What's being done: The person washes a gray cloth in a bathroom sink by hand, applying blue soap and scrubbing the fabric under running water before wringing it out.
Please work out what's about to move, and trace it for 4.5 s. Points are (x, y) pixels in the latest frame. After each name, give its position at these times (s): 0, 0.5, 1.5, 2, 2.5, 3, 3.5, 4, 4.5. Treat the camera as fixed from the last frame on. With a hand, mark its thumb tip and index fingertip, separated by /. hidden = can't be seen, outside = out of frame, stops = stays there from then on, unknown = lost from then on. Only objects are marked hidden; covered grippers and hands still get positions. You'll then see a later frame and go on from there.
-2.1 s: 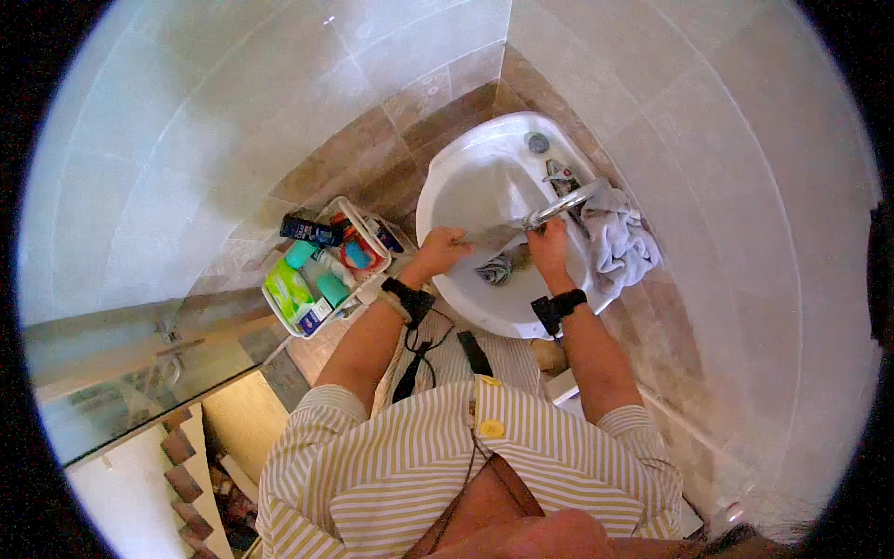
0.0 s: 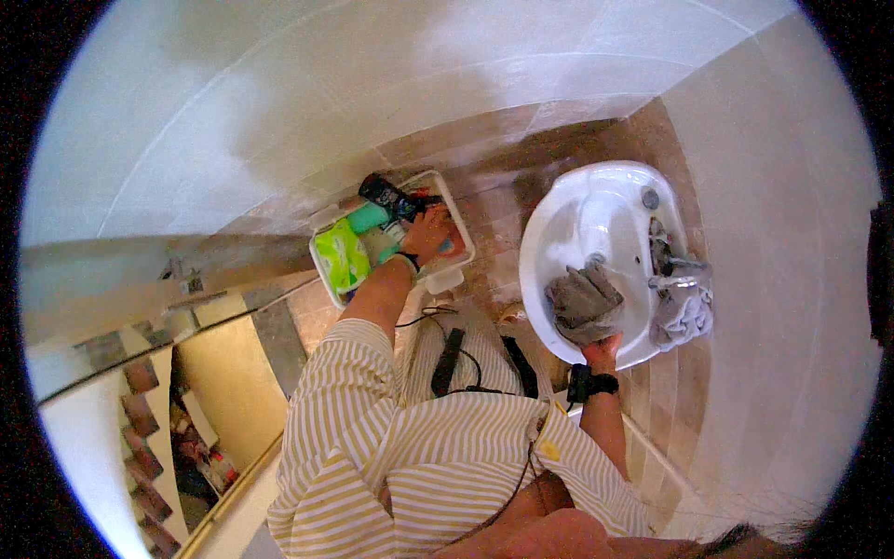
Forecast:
wet dark gray cloth: (584, 302) (587, 303) (598, 312) (611, 300) (610, 295) (595, 295) (590, 294) (595, 297) (584, 296)
blue soap bar: (446, 245) (470, 229) (614, 323) hidden hidden hidden hidden hidden hidden
left hand: (441, 236)/(450, 223) (462, 239)/(452, 227) (618, 267)/(622, 277) (615, 289)/(611, 265) (609, 296)/(606, 275) (615, 295)/(612, 271) (615, 293)/(614, 275) (617, 314)/(617, 292) (614, 303)/(609, 284)
right hand: (618, 314)/(600, 299) (616, 304)/(596, 287) (618, 308)/(602, 296) (625, 295)/(614, 277) (622, 298)/(609, 282) (621, 301)/(608, 281) (617, 297)/(607, 276) (638, 297)/(629, 279) (629, 296)/(619, 277)

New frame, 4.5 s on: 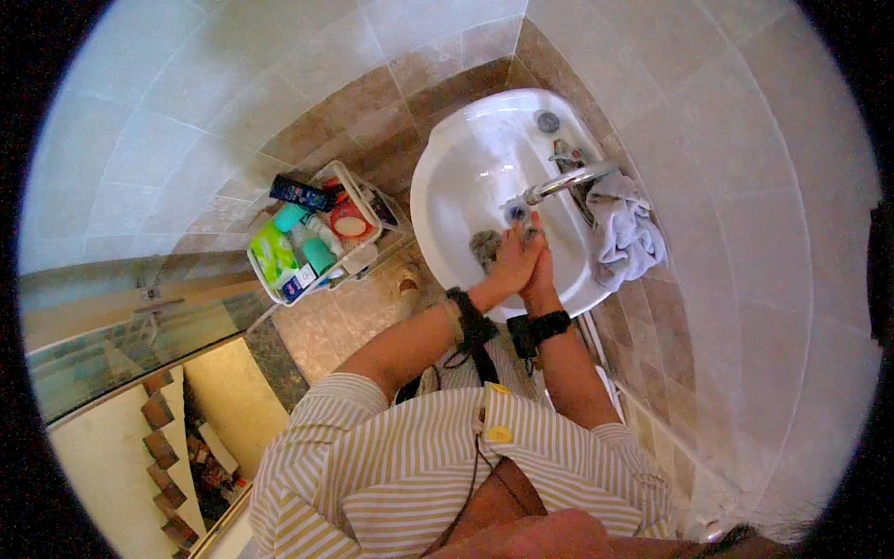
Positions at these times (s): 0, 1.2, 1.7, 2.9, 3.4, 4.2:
wet dark gray cloth: (496, 245) (487, 238) (481, 239) (503, 241) (507, 244) (520, 252)
left hand: (538, 246)/(531, 228) (526, 233)/(525, 220) (511, 219)/(510, 208) (508, 206)/(512, 213) (480, 210)/(489, 205) (449, 201)/(458, 199)
right hand: (541, 230)/(527, 213) (532, 224)/(514, 212) (536, 224)/(515, 212) (511, 256)/(513, 244) (533, 250)/(523, 236) (568, 252)/(545, 242)

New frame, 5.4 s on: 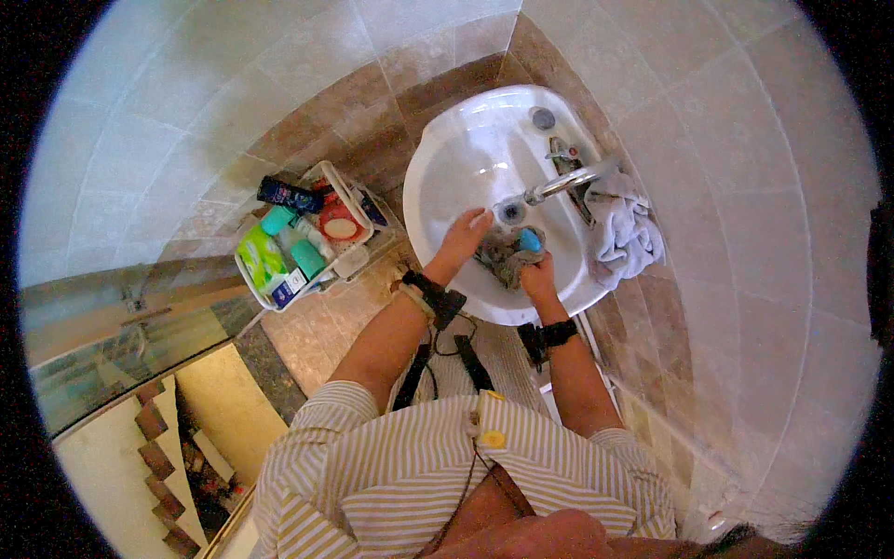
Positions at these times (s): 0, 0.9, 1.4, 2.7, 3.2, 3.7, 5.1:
wet dark gray cloth: (507, 256) (487, 242) (511, 242) (517, 242) (504, 232) (506, 239) (513, 240)
blue soap bar: (529, 240) (526, 250) (523, 256) (542, 256) (533, 259) (524, 261) (561, 274)
left hand: (492, 216)/(493, 221) (520, 244)/(516, 228) (482, 198)/(502, 204) (480, 228)/(501, 220) (517, 240)/(533, 250) (494, 231)/(511, 225) (493, 247)/(493, 229)
right hand: (512, 257)/(510, 240) (540, 228)/(504, 226) (521, 251)/(521, 235) (552, 250)/(550, 240) (537, 222)/(511, 222) (528, 237)/(510, 229) (564, 268)/(560, 264)

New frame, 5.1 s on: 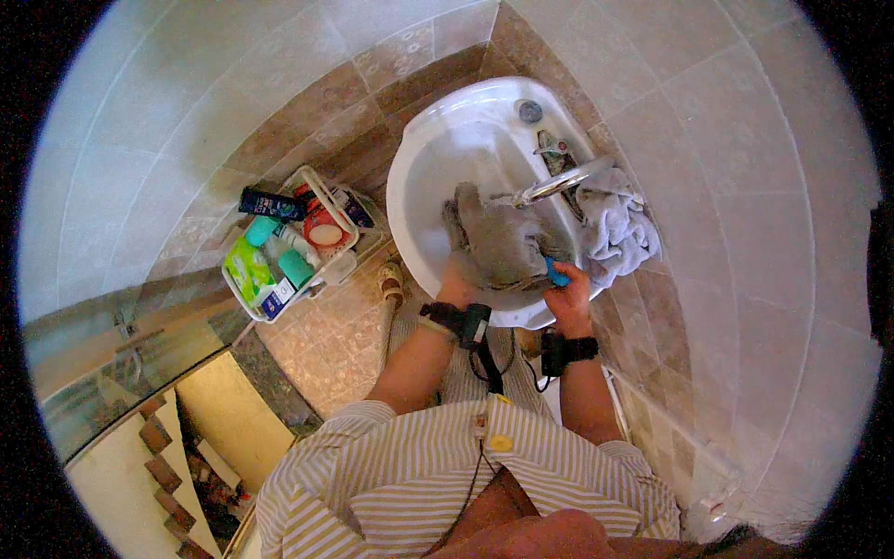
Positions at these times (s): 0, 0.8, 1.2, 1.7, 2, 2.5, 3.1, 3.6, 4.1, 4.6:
wet dark gray cloth: (503, 240) (481, 227) (512, 246) (490, 240) (492, 239) (487, 245) (495, 249) (510, 243) (490, 233) (511, 240)
blue soap bar: (555, 273) (506, 262) (475, 256) (458, 248) (474, 253) (499, 261) (528, 271) (559, 271) (524, 254) hidden
left hand: (483, 249)/(481, 230) (469, 232)/(493, 221) (477, 238)/(494, 230) (449, 225)/(470, 211) (500, 245)/(502, 233) (488, 234)/(488, 221) (437, 215)/(458, 203) (442, 210)/(465, 196) (449, 216)/(474, 203) (518, 254)/(514, 230)
right hand: (557, 266)/(553, 261) (479, 243)/(491, 223) (550, 238)/(545, 229) (495, 239)/(484, 224) (467, 242)/(470, 222) (479, 253)/(478, 235) (519, 275)/(525, 253) (584, 268)/(569, 253) (523, 246)/(516, 234) (524, 238)/(507, 219)

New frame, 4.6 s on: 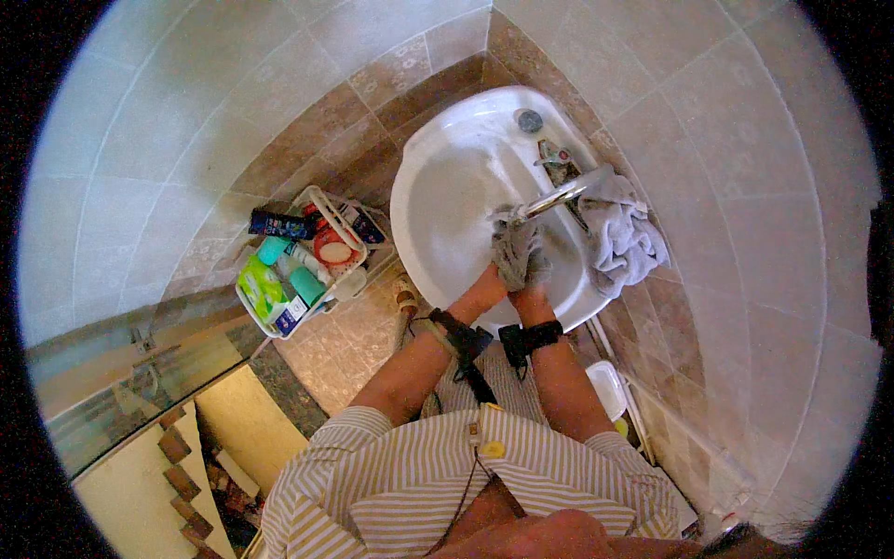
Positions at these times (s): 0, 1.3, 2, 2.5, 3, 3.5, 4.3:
wet dark gray cloth: (518, 252) (510, 247) (513, 255) (491, 245) (513, 252) (518, 252) (516, 259)
blue soap bar: hidden (532, 280) (519, 254) (509, 237) (518, 259) (517, 255) hidden
left hand: (525, 266)/(521, 241) (458, 232)/(466, 219) (511, 244)/(515, 242) (516, 260)/(521, 244) (486, 228)/(495, 215) (496, 244)/(501, 216) (511, 242)/(515, 217)
right hand: (530, 250)/(513, 231) (540, 259)/(531, 240) (529, 251)/(515, 231) (519, 259)/(507, 239) (530, 251)/(529, 235) (514, 246)/(519, 230) (520, 248)/(509, 230)

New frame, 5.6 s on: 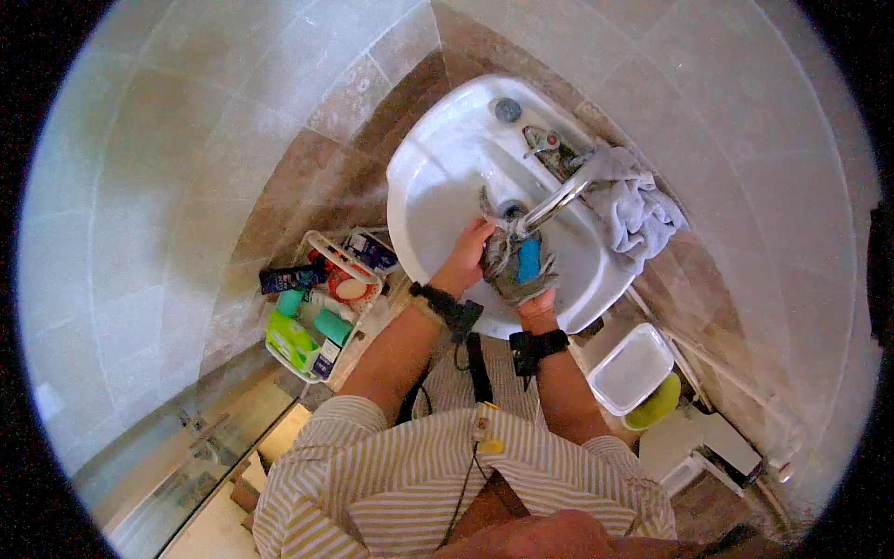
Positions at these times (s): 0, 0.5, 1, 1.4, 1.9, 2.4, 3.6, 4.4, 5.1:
wet dark gray cloth: (514, 263) (527, 273) (527, 268) (524, 265) (521, 247) (509, 229) (515, 231) (504, 231) (524, 254)
blue soap bar: (528, 259) (533, 265) (536, 266) (538, 294) hidden hidden hidden (516, 267) (336, 287)
left hand: (490, 218)/(499, 212) (508, 247)/(507, 243) (508, 257)/(508, 237) (490, 235)/(503, 238) (524, 250)/(519, 228) (524, 248)/(525, 231) (519, 239)/(520, 228) (530, 265)/(525, 255) (354, 283)/(350, 281)
right hand: (548, 251)/(525, 233) (538, 264)/(525, 244) (553, 259)/(532, 243) (552, 260)/(532, 243) (527, 252)/(511, 236) (528, 249)/(510, 236) (527, 248)/(512, 235) (539, 258)/(523, 244) (553, 250)/(538, 239)

